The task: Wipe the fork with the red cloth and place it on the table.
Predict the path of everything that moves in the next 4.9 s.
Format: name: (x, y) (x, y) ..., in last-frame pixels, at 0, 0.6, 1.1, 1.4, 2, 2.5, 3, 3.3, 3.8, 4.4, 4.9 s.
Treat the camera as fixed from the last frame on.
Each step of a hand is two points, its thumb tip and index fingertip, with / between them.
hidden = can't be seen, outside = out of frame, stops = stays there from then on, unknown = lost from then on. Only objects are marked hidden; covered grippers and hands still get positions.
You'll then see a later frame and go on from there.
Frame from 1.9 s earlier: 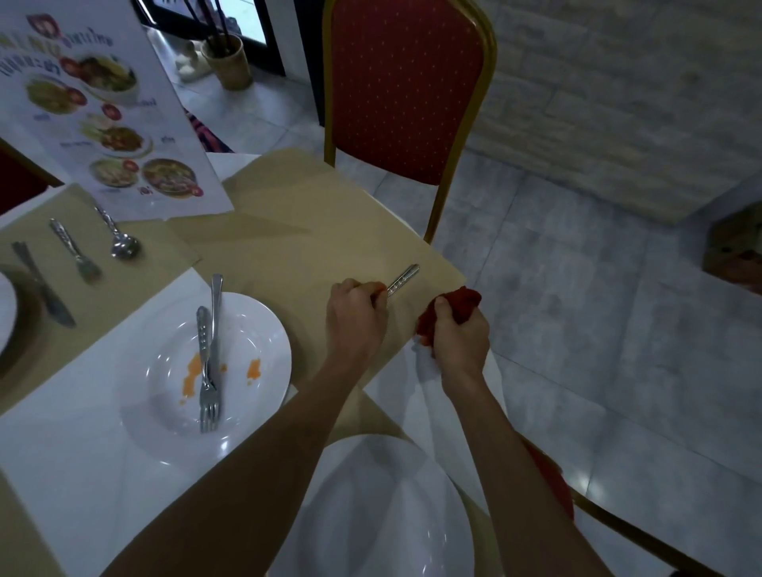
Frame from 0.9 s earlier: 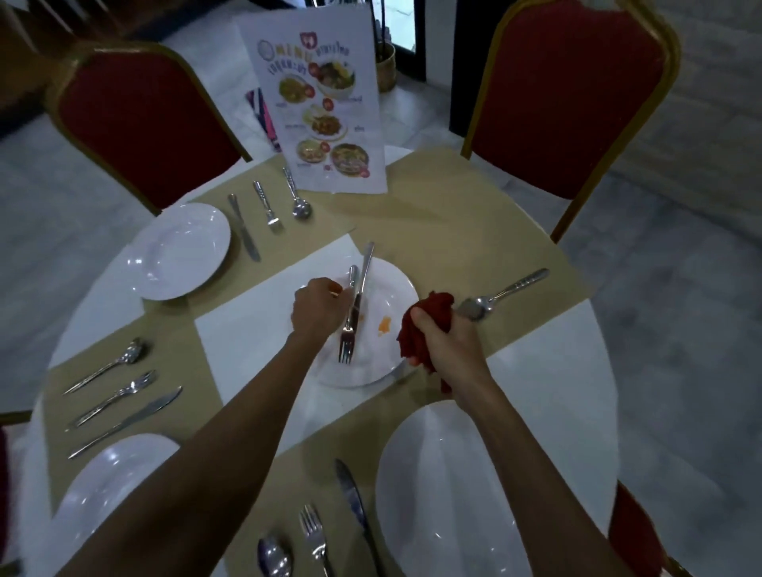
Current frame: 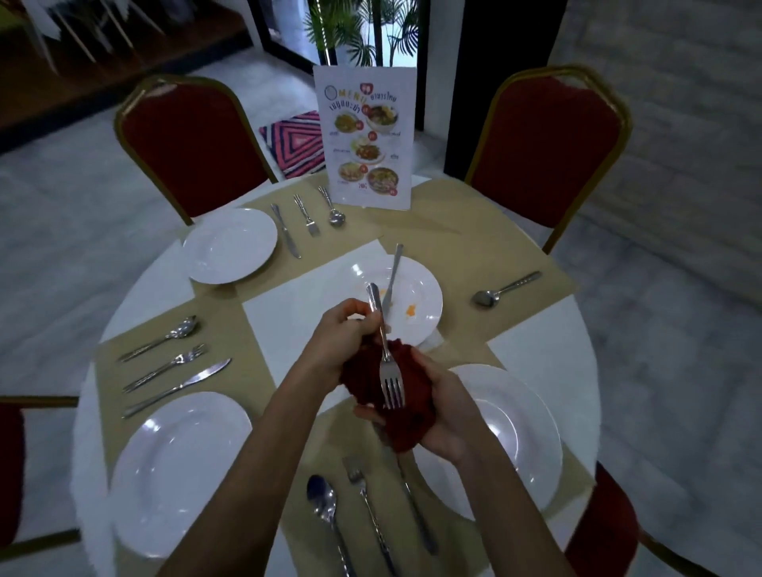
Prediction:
metal fork: (385, 346) (309, 406) (260, 472) (259, 454) (239, 451) (271, 467) (312, 462) (395, 397) (507, 298) (490, 265) (491, 264)
red cloth: (393, 390) (320, 463) (262, 542) (264, 533) (302, 481) (277, 524) (345, 549) (464, 446) (554, 292) (574, 290) (582, 289)
left hand: (380, 315)/(378, 321) (301, 381)/(305, 392) (265, 427)/(271, 431) (252, 426)/(259, 427) (220, 471)/(220, 461) (257, 453)/(261, 444) (302, 410)/(296, 434) (354, 384)/(352, 392) (503, 304)/(504, 301) (488, 269)/(489, 265) (485, 268)/(490, 262)
right hand: (405, 349)/(369, 353) (306, 448)/(305, 449) (268, 493)/(236, 520) (249, 507)/(249, 508) (328, 446)/(298, 451) (271, 469)/(261, 476) (329, 517)/(336, 518) (456, 413)/(448, 423) (545, 270)/(544, 277) (579, 269)/(567, 275) (593, 264)/(577, 269)

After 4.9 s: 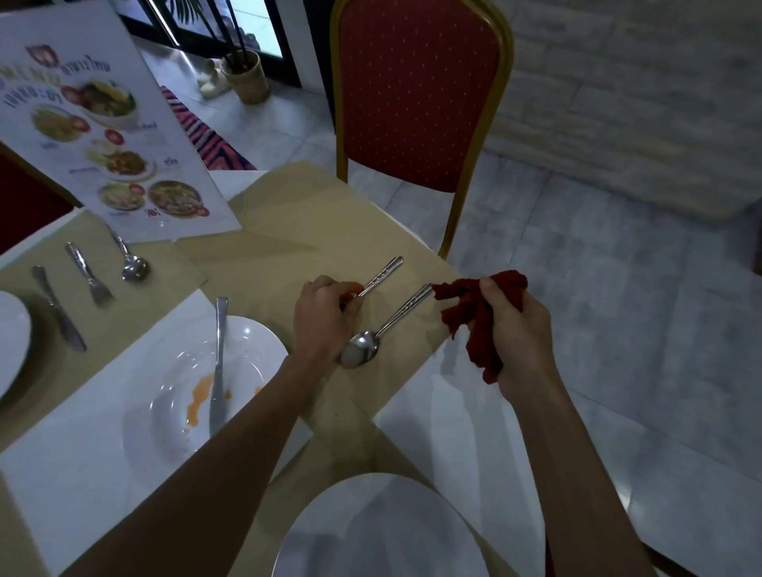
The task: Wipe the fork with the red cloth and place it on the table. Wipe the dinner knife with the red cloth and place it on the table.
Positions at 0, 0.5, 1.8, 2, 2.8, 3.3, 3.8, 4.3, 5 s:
metal dinner knife: (219, 366) (219, 366) (119, 520) outside outside outside outside outside outside
red cloth: (479, 319) (439, 327) (166, 538) outside outside hidden outside outside outside
left hand: (355, 300)/(361, 287) (346, 295)/(341, 283) (93, 460)/(103, 469) outside outside unknown
right hand: (486, 281)/(468, 287) (442, 288)/(431, 289) (147, 507)/(139, 495) outside outside unknown

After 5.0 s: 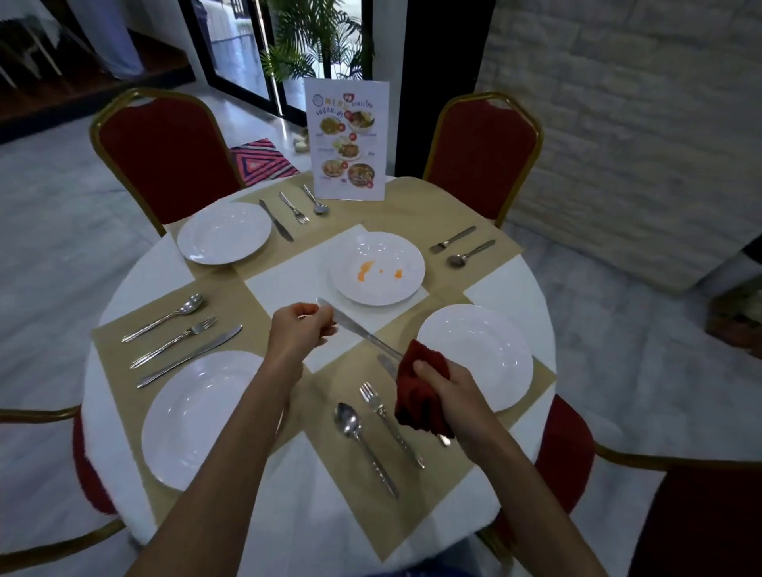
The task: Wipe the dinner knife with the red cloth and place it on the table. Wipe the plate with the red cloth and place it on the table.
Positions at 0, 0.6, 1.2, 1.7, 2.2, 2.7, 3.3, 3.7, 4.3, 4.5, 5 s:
metal dinner knife: (375, 340) (463, 259) (457, 212) (451, 211) (444, 223) (445, 225) (443, 226) (443, 225) (436, 227) stops
red cloth: (421, 387) (505, 270) (490, 203) (485, 203) (490, 215) (478, 210) (473, 213) (475, 210) (472, 222) (433, 247) (427, 269)
left hand: (330, 306)/(327, 313) (459, 255)/(461, 264) (461, 209)/(464, 211) (451, 212)/(450, 211) (446, 221)/(447, 220) (446, 224)/(448, 222) (442, 225)/(443, 224) (445, 222)/(443, 220) (355, 238)/(353, 238) (346, 272)/(337, 277) (339, 273)/(339, 281)
right hand: (416, 362)/(407, 368) (497, 252)/(490, 260) (485, 189)/(483, 194) (485, 188)/(486, 192) (487, 203)/(489, 206) (474, 207)/(477, 201) (466, 214)/(471, 205) (468, 208)/(475, 200) (472, 206)/(474, 206) (434, 231)/(433, 234) (421, 254)/(430, 260)

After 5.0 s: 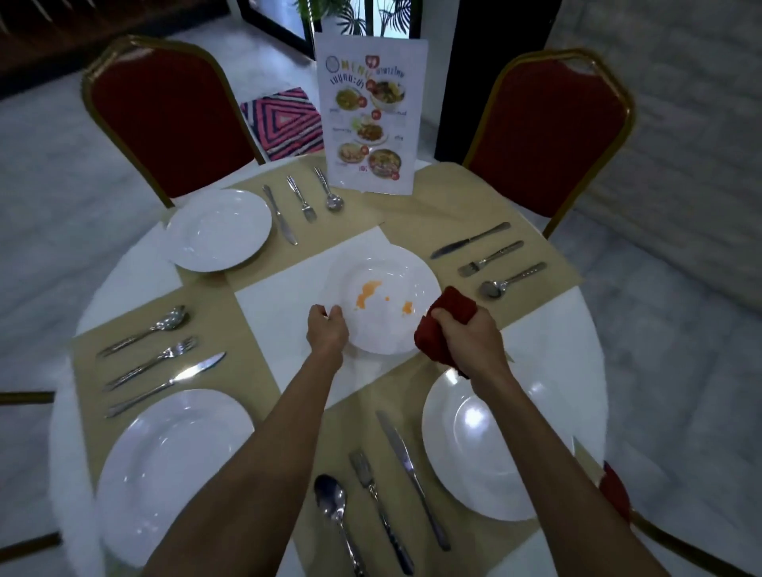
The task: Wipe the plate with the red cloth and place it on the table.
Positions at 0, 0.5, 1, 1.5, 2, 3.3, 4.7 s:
white round plate: (383, 299) (339, 406) (287, 443) (233, 466) (282, 493) outside (233, 490)
red cloth: (443, 326) (338, 403) (204, 490) outside (243, 502) (243, 473) (299, 504)
left hand: (334, 306)/(334, 316) (241, 386)/(276, 384) (143, 406)/(214, 414) (81, 431)/(153, 417) (137, 456)/(204, 458) (158, 466)/(197, 500) (43, 441)/(111, 459)
right hand: (435, 308)/(450, 310) (354, 389)/(361, 378) (191, 539)/(197, 510) outside/(180, 528) (250, 503)/(254, 474) (217, 516)/(227, 407) (281, 489)/(322, 473)

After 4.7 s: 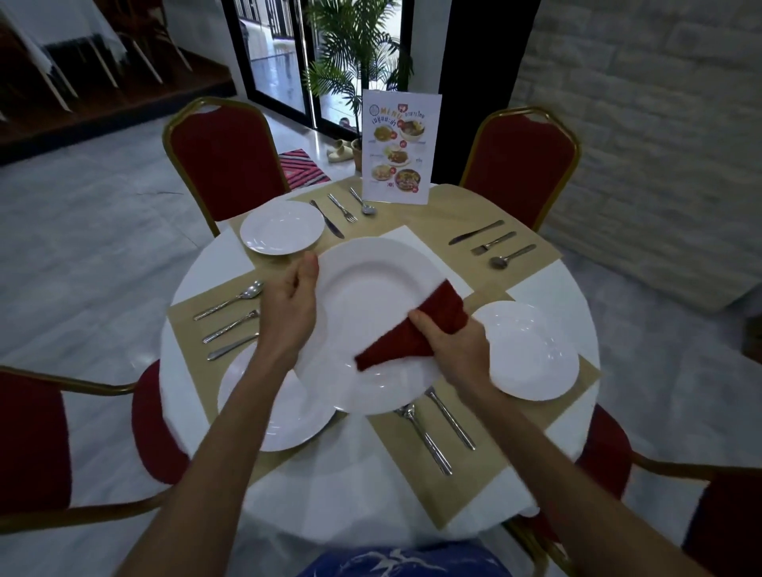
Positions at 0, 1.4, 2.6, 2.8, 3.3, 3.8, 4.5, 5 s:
white round plate: (375, 325) (403, 289) (418, 335) (392, 333) (428, 401) (399, 309) (396, 327) (399, 345)
red cloth: (419, 330) (433, 336) (422, 307) (376, 384) (448, 342) (457, 317) (439, 339) (443, 353)
left hand: (306, 251)/(326, 277) (359, 302)/(356, 298) (347, 291)/(365, 295) (321, 290)/(338, 292) (394, 295)/(409, 319) (333, 265)/(350, 270) (341, 306)/(353, 313) (352, 322)/(357, 312)
right hand: (412, 312)/(428, 315) (429, 322)/(430, 334) (415, 321)/(426, 301) (382, 381)/(379, 370) (423, 322)/(428, 305) (457, 290)/(462, 294) (448, 319)/(457, 322) (451, 335)/(465, 338)

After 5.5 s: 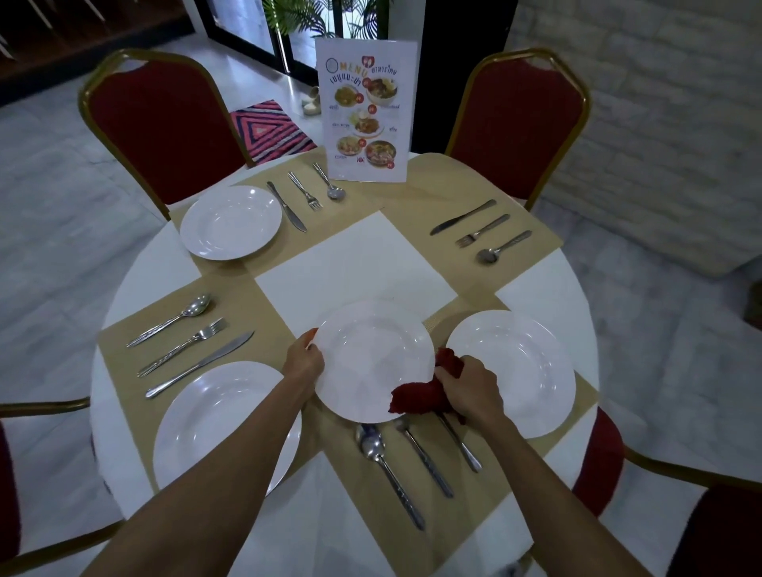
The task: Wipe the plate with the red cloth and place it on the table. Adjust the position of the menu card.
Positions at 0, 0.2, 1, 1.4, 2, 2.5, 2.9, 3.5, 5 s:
red cloth: (429, 389) (436, 381) (391, 294) (385, 279) (435, 151) (420, 135) (454, 144) (385, 208) (390, 214)
menu card: (366, 112) (366, 112) (366, 112) (366, 112) (366, 112) (379, 108) (403, 106) (329, 210) (334, 211)
left hand: (309, 345)/(318, 329) (310, 345)/(318, 331) (333, 276)/(335, 274) (337, 280)/(337, 282) (347, 172)/(344, 171) (345, 119)/(350, 115) (348, 127)/(347, 122) (285, 244)/(281, 236) (292, 250)/(292, 245)
right hand: (439, 367)/(453, 371) (436, 353)/(461, 353) (399, 296)/(385, 296) (391, 284)/(381, 281) (441, 134)/(441, 129) (419, 107)/(419, 104) (445, 102)/(444, 103) (379, 206)/(369, 184) (393, 209)/(378, 197)

